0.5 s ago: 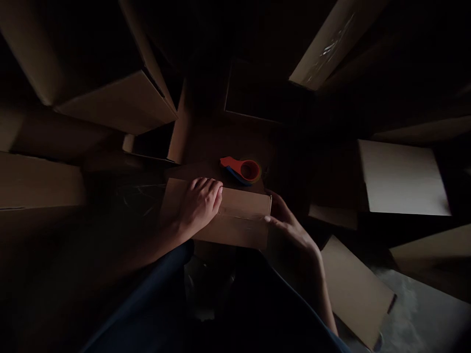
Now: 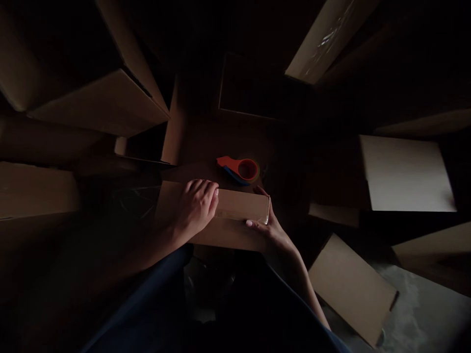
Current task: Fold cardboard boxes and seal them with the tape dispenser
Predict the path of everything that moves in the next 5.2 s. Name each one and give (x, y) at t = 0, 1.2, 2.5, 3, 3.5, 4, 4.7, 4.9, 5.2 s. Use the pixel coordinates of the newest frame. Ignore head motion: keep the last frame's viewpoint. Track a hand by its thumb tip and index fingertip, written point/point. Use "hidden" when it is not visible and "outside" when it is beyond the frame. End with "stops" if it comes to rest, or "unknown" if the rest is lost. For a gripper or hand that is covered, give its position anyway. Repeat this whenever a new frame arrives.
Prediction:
right hand: (245, 220)/(259, 184) (258, 211)/(255, 189) (242, 234)/(268, 183) (240, 233)/(264, 183) (244, 232)/(264, 184) (244, 231)/(266, 184) unknown

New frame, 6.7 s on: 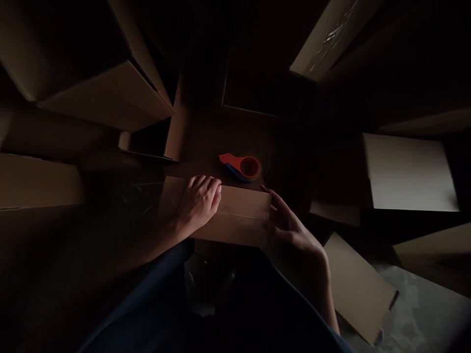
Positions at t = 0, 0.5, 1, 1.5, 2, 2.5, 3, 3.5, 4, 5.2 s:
right hand: (266, 225)/(264, 188) (246, 223)/(268, 183) (247, 225)/(264, 185) (254, 227)/(261, 188) (250, 228)/(267, 186) (258, 227)/(262, 187) (261, 223)/(262, 191) (244, 222)/(262, 190) (247, 222)/(261, 187) (250, 226)/(262, 189)

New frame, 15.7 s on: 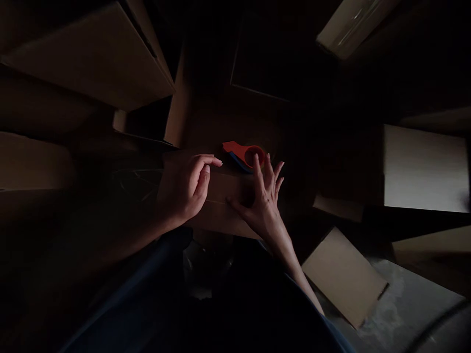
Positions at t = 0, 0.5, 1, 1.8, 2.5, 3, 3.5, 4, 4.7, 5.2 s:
left hand: (209, 167)/(221, 165) (210, 170)/(223, 166) (213, 172)/(224, 168) (216, 173)/(225, 169) (218, 175)/(225, 171) stops
right hand: (231, 195)/(256, 153) (224, 197)/(247, 153) (224, 194)/(238, 155) (239, 198)/(260, 156) (245, 198)/(271, 157) (244, 199)/(283, 160) (262, 205)/(294, 170) (273, 205)/(307, 167) (250, 211)/(292, 167) (241, 210)/(274, 165)

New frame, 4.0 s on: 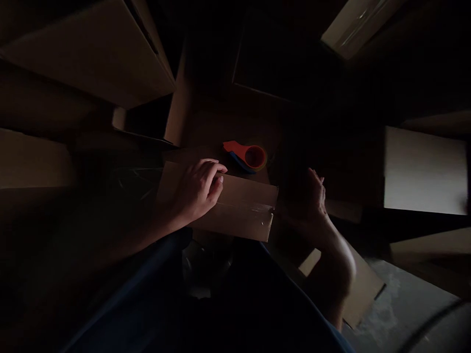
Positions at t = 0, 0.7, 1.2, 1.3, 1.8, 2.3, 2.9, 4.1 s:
right hand: (274, 206)/(308, 168) (251, 211)/(293, 168) (242, 210)/(275, 165) (248, 209)/(285, 166) (238, 209)/(275, 164) (241, 211)/(273, 167) (241, 209)/(276, 165) (233, 213)/(264, 166)

